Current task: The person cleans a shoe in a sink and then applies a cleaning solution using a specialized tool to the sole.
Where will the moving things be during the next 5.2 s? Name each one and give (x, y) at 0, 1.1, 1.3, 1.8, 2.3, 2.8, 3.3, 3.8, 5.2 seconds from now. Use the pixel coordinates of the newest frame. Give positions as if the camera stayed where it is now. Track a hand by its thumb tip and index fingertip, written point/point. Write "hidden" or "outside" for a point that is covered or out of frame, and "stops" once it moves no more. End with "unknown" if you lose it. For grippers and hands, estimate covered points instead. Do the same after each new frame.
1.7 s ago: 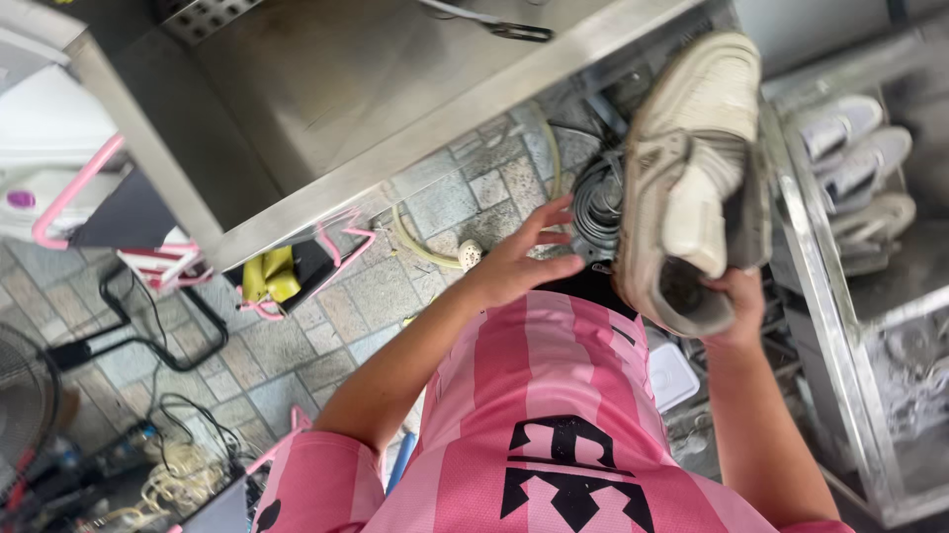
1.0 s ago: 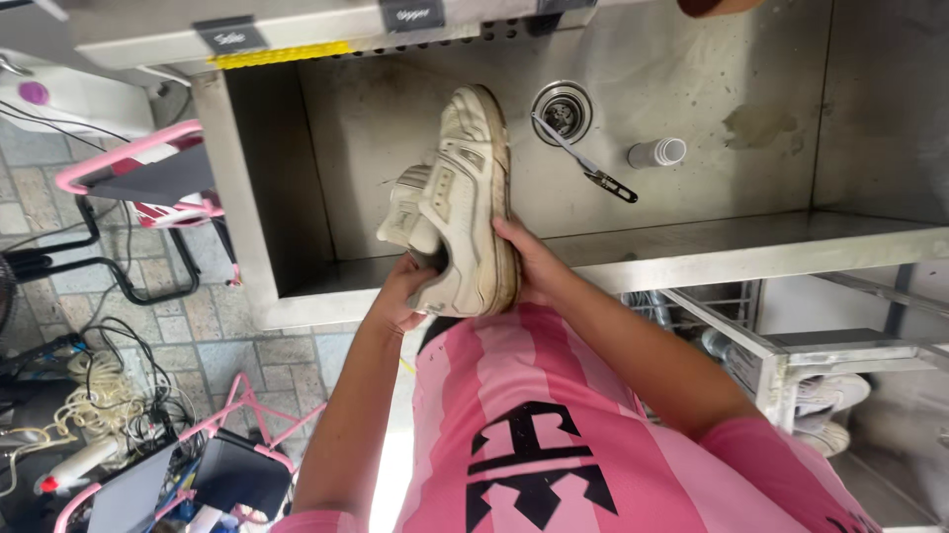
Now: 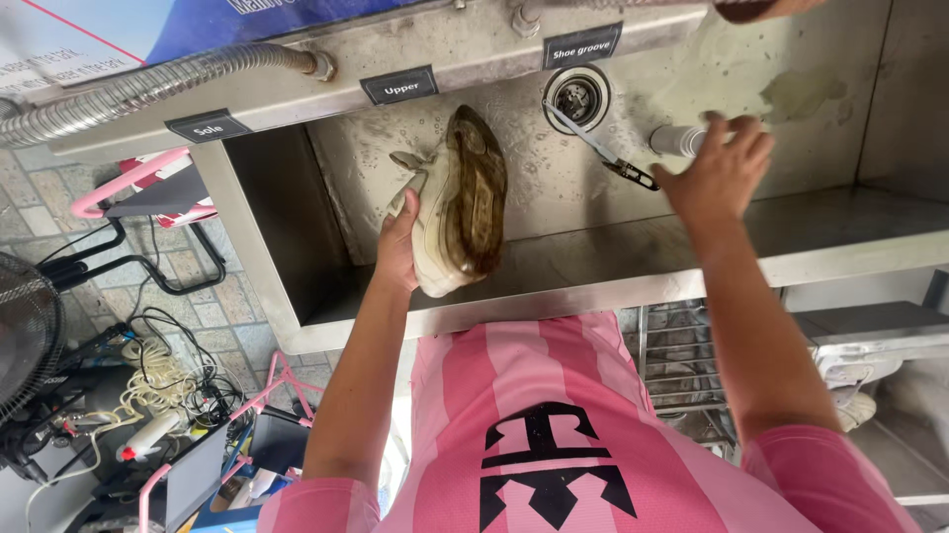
white sneaker with tan sole: (457, 200) (593, 159) (618, 187) (824, 352) stops
small white plastic bottle: (678, 142) (873, 398) (833, 465) (735, 353) (631, 279) (618, 261) (642, 278) (671, 301) (896, 168)
left hand: (408, 193)/(431, 182) (459, 196)/(440, 180) (447, 180)/(420, 182) (521, 255)/(528, 247) (629, 344)/(662, 327) (600, 318)/(647, 305) (613, 323)/(665, 303) (614, 351)/(647, 337) (587, 276)/(581, 256)
right hand: (650, 173)/(696, 125) outside/(947, 409) (933, 490)/(925, 476) (745, 374)/(774, 369) (654, 307)/(659, 287) (643, 286)/(646, 272) (656, 285)/(656, 276) (673, 319)/(695, 303) (857, 191)/(893, 152)

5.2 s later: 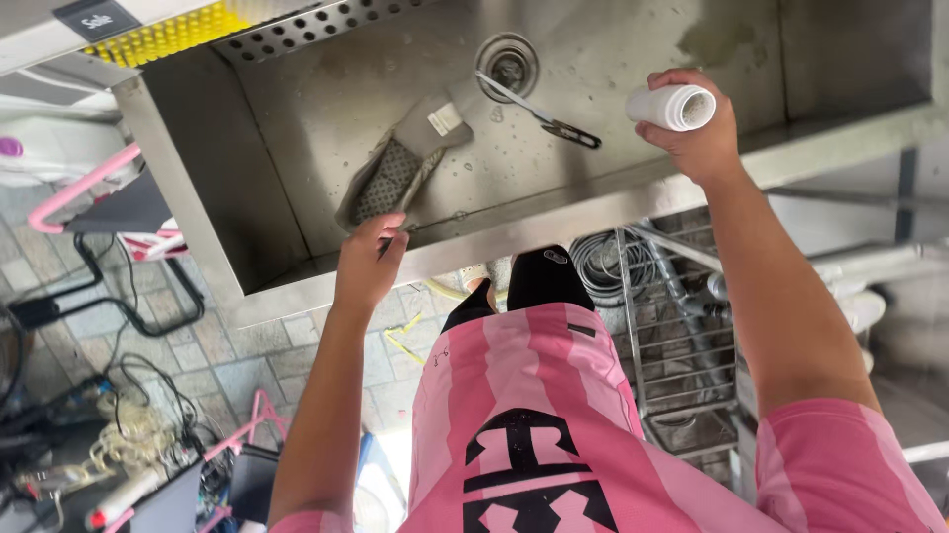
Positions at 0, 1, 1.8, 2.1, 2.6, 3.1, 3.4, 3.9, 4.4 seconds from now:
white sneaker with tan sole: (397, 170) (378, 128) (157, 178) (192, 182) (187, 170) (140, 146) (129, 140) (141, 138) (128, 120)
small white plastic bottle: (672, 107) (626, 58) stops
left hand: (405, 234)/(401, 216) (425, 192)/(416, 191) (343, 240)/(363, 223) (316, 186)/(374, 183) (303, 156)/(345, 123) (286, 142)/(332, 127) (280, 137)/(328, 128) (284, 138)/(325, 129) (275, 124)/(292, 124)
right hand: (640, 131)/(656, 89) (624, 96)/(642, 28) (374, 261)/(387, 177) (390, 262)/(425, 192) (355, 37)/(365, 20) outside outside (319, 66)/(341, 46) (316, 194)/(339, 158)

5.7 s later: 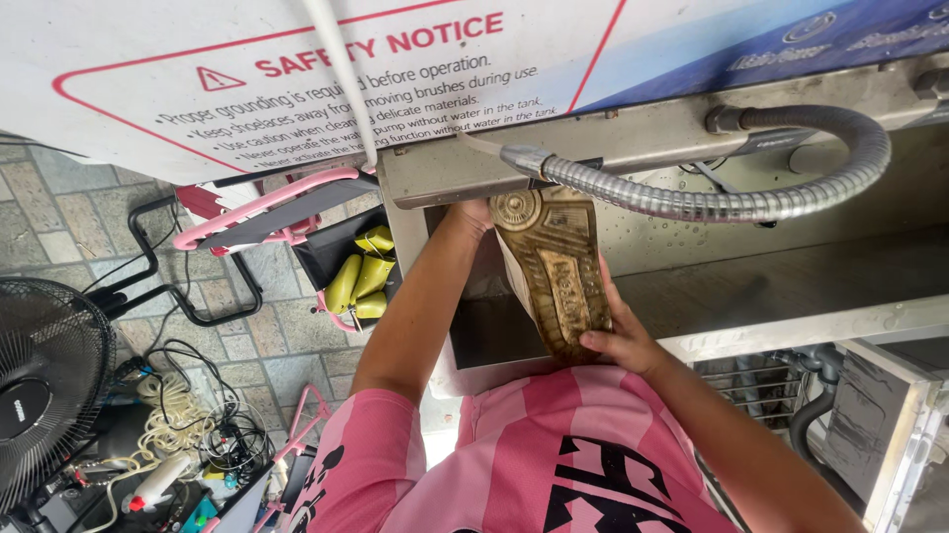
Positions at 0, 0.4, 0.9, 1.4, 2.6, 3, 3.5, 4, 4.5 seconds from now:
white sneaker with tan sole: (552, 264) (557, 251) (561, 233) (532, 215) (568, 243) (576, 262) (577, 239) (594, 266) (581, 230)
left hand: (482, 148)/(516, 141) (456, 122)/(489, 114) (449, 109)/(478, 99) (453, 110)/(479, 100) (457, 141)/(490, 127) (459, 161)/(495, 148) (458, 163)/(495, 145) (504, 216)/(530, 206) (503, 217)/(529, 209)
right hand: (583, 338)/(597, 255) (593, 300)/(593, 231) (543, 250)/(555, 187) (508, 211)/(512, 169) (585, 350)/(609, 228) (603, 375)/(616, 267) (614, 306)/(614, 221) (648, 320)/(655, 249) (582, 279)/(586, 250)

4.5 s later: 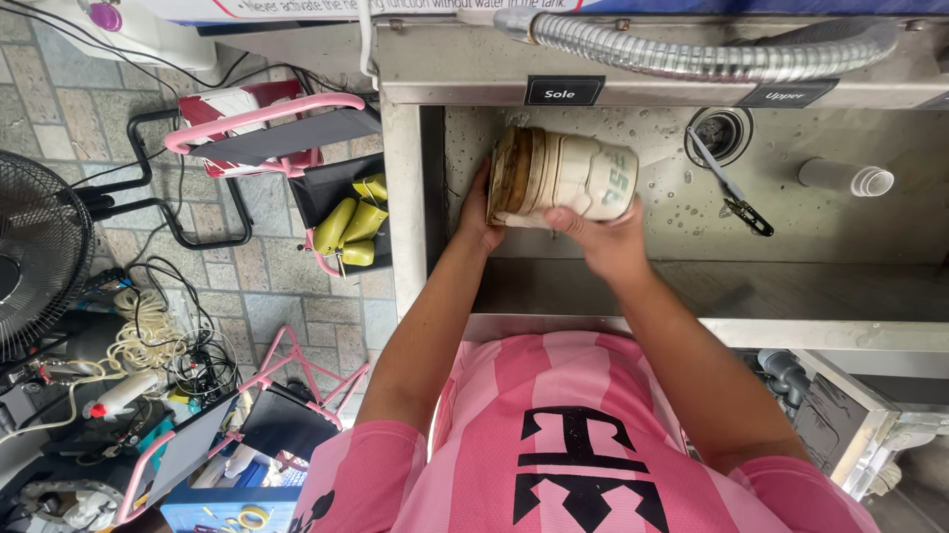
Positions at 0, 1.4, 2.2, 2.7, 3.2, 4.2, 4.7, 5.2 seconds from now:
white sneaker with tan sole: (560, 178) (517, 174) (521, 205) (544, 192) (550, 199) (492, 184) (509, 186) (521, 182)
left hand: (485, 162)/(512, 161) (479, 166)/(485, 167) (504, 301)/(472, 225) (485, 243)/(480, 186) (513, 255)/(506, 224) (484, 143)/(477, 132) (500, 151)/(488, 133) (500, 127)/(489, 114)
right hand: (553, 209)/(562, 181) (544, 67)/(537, 66) (566, 113)/(545, 108) (597, 167)/(583, 143) (616, 87)/(538, 81) (517, 180)/(509, 152) (533, 168)/(523, 137) (544, 140)/(516, 142)

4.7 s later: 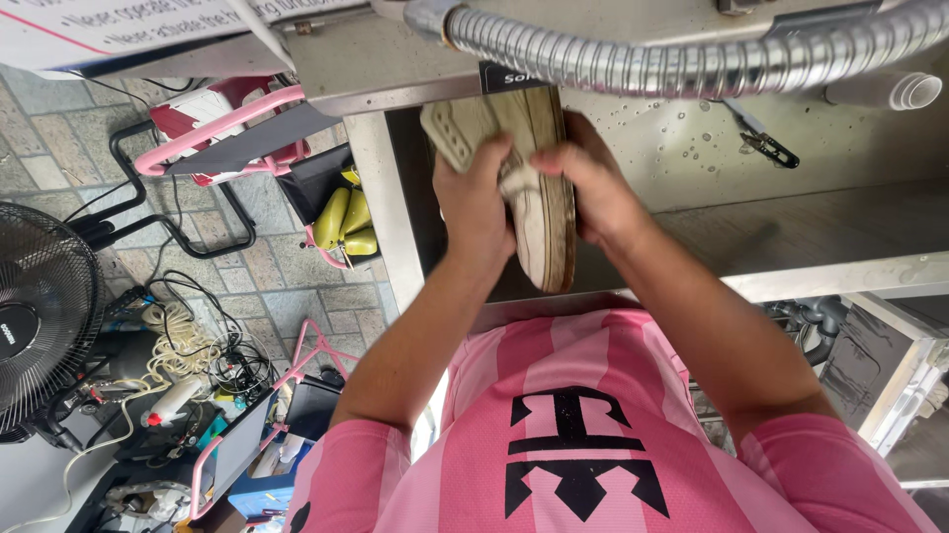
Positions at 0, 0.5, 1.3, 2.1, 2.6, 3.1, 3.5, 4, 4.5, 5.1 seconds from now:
white sneaker with tan sole: (519, 178) (533, 171) (558, 232) (590, 265) (634, 263) (521, 208) (475, 152) (482, 114) (475, 159) (460, 226)
left hand: (504, 140)/(487, 117) (500, 112)/(486, 94) (549, 277)/(552, 241) (440, 299)/(493, 249) (511, 290)/(544, 269) (462, 249)/(518, 226) (412, 161)/(476, 155) (424, 67)/(466, 60) (407, 152)/(464, 139) (409, 266)/(418, 247)
right hand: (545, 159)/(528, 115) (554, 121)/(521, 123) (609, 309)/(612, 192) (709, 252)/(694, 168) (730, 216)/(714, 148) (604, 160)/(549, 143) (544, 60)/(486, 56) outside (524, 51)/(479, 49) (514, 225)/(497, 189)

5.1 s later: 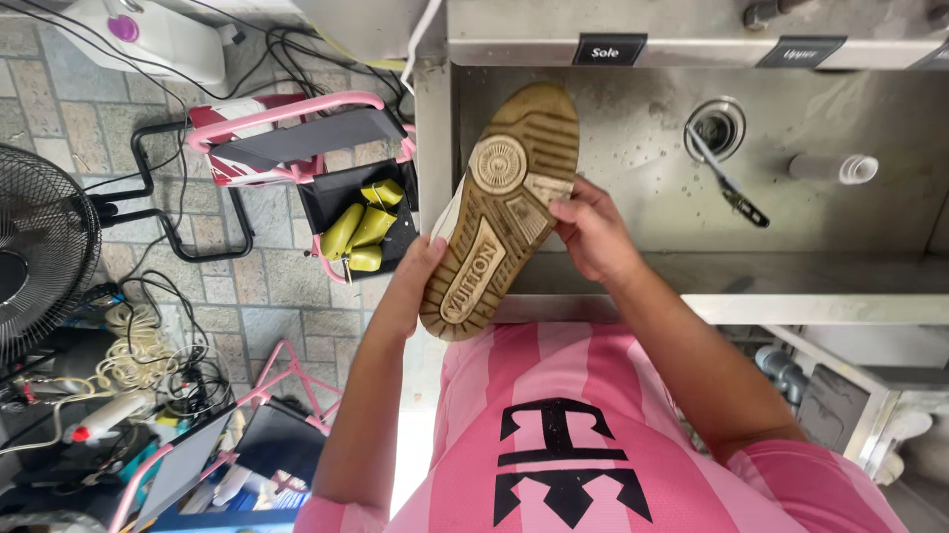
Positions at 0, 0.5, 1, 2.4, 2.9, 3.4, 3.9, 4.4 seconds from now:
white sneaker with tan sole: (498, 210) (488, 216) (487, 201) (428, 267) (353, 337) (461, 300) (473, 295) (483, 252)
blue spray gun with white tank: hidden hidden hidden hidden hidden (753, 366) (686, 367) (767, 411)
left hand: (444, 242)/(445, 238) (514, 290)/(440, 238) (507, 278)/(438, 233) (451, 356)/(382, 304) (376, 420)/(293, 403) (457, 361)/(416, 343) (461, 357)/(424, 351) (462, 303)/(449, 272)
right hand: (555, 204)/(539, 178) (544, 185)/(521, 184) outside outside unknown

